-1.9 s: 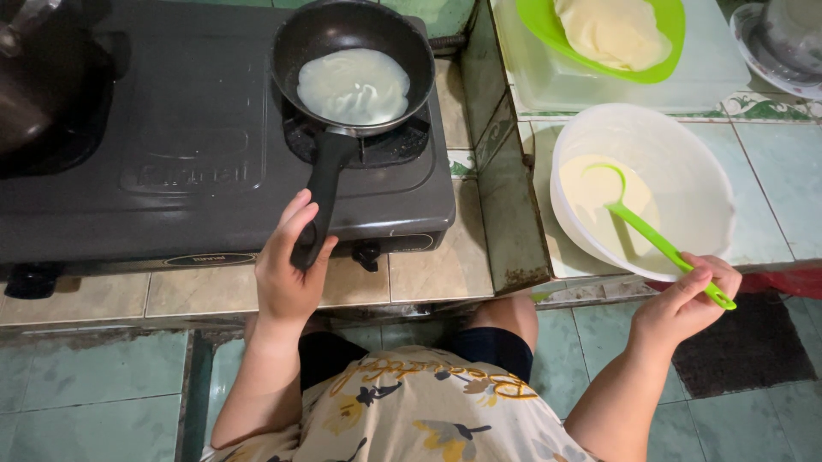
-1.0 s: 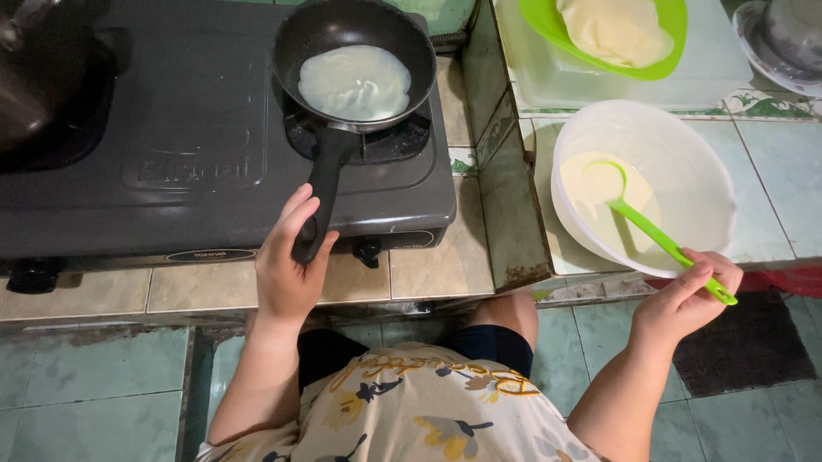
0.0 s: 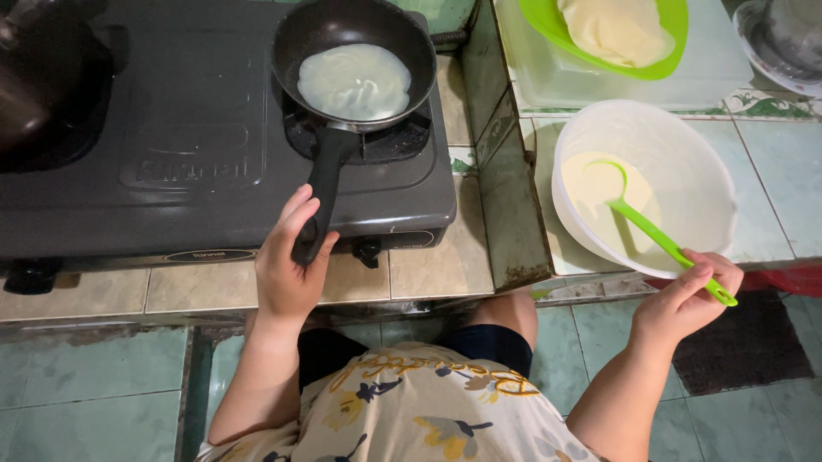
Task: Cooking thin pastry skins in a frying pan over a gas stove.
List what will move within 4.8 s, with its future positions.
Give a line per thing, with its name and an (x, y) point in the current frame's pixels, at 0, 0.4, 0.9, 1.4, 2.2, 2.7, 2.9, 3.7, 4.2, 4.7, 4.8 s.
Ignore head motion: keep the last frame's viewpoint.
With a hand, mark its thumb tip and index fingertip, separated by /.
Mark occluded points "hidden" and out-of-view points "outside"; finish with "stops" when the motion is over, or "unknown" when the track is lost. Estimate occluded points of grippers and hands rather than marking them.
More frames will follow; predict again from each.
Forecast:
left hand: (337, 234)/(312, 203) (337, 234)/(313, 204) (338, 234)/(313, 204) (337, 231)/(314, 199) (336, 217)/(317, 188) stops

